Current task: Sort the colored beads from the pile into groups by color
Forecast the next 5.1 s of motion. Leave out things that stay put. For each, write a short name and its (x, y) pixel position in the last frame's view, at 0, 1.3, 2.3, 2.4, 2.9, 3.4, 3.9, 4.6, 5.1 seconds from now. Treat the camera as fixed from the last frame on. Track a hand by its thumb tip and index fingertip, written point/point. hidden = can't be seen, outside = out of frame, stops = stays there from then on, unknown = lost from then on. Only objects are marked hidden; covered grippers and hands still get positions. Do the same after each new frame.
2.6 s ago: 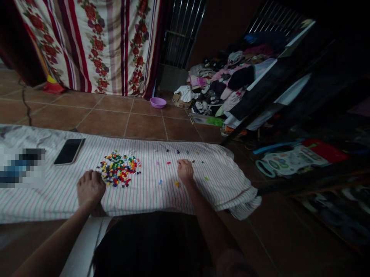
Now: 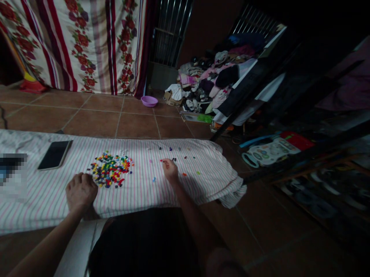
dark brown bead: (162, 162) (186, 158) stops
right hand: (165, 164)/(161, 161) (189, 160)/(186, 158) (187, 159)/(184, 159) (187, 159)/(184, 158) (187, 159)/(184, 158) (184, 158)/(183, 157) (186, 159)/(184, 157) (167, 157)/(164, 156) (133, 174)/(130, 171)

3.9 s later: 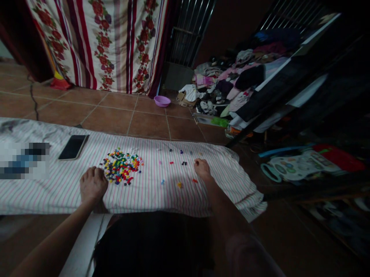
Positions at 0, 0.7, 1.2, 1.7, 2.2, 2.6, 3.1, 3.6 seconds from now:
purple bead: hidden hidden hidden hidden (142, 173) (155, 168) (182, 155) (185, 152)
right hand: (197, 164)/(195, 162) (177, 160)/(174, 159) (142, 174)/(139, 170) (142, 174)/(139, 173) (145, 176)/(140, 174) (155, 169)/(152, 168) (184, 158)/(179, 155) (188, 155)/(184, 151)

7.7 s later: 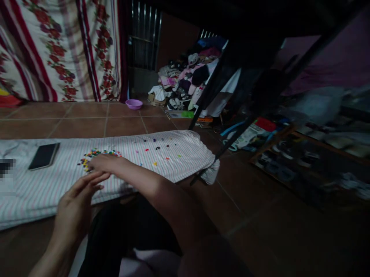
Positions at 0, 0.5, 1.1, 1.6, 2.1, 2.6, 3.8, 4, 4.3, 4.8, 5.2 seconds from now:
dark brown bead: hidden hidden hidden (117, 158) (125, 154) (157, 146) (168, 146) stops
left hand: (96, 185)/(99, 176) (81, 171)/(80, 167) (80, 171)/(80, 170) stops

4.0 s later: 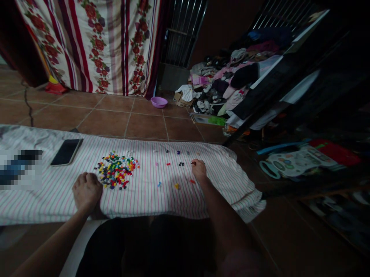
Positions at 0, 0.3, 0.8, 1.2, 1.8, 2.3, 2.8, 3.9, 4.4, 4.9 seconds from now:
green bead: hidden hidden hidden hidden hidden hidden (130, 157) (159, 158) (204, 165) (205, 164)
right hand: (194, 165)/(191, 163) (195, 165)/(191, 162) (183, 158)/(181, 156) (153, 156)/(149, 156) (134, 157)/(130, 157) (135, 157)/(131, 158) (135, 158)/(130, 159) (161, 160)/(159, 158) (204, 167)/(203, 166) (206, 167)/(203, 165)

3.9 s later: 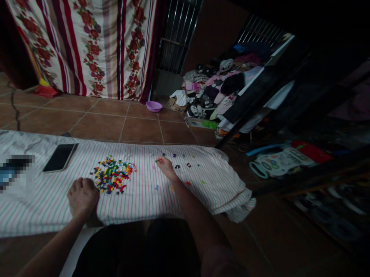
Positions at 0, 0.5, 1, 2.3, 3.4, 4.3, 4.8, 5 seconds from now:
green bead: (156, 161) (199, 167) stops
orange bead: hidden hidden hidden hidden (135, 169) (138, 170) (152, 169) (161, 170)
right hand: (158, 163)/(157, 162) (199, 169)/(198, 168) (201, 169)/(199, 167) (202, 166)/(198, 164) (140, 172)/(136, 169) (140, 172)/(137, 170) (153, 172)/(149, 169) (161, 172)/(158, 170)

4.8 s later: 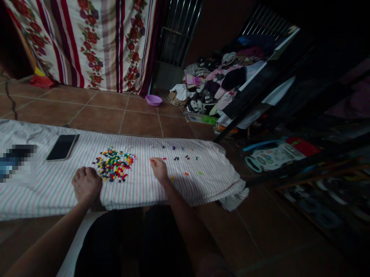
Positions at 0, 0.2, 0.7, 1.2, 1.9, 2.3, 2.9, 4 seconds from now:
orange bead: (152, 160) (161, 161) (187, 170) (187, 172) stops
right hand: (153, 162)/(149, 160) (161, 163)/(157, 161) (189, 172)/(185, 169) (190, 176)/(184, 172) (187, 176)/(183, 173) (187, 175)/(183, 173) (169, 169)/(164, 167) (128, 161)/(127, 163)

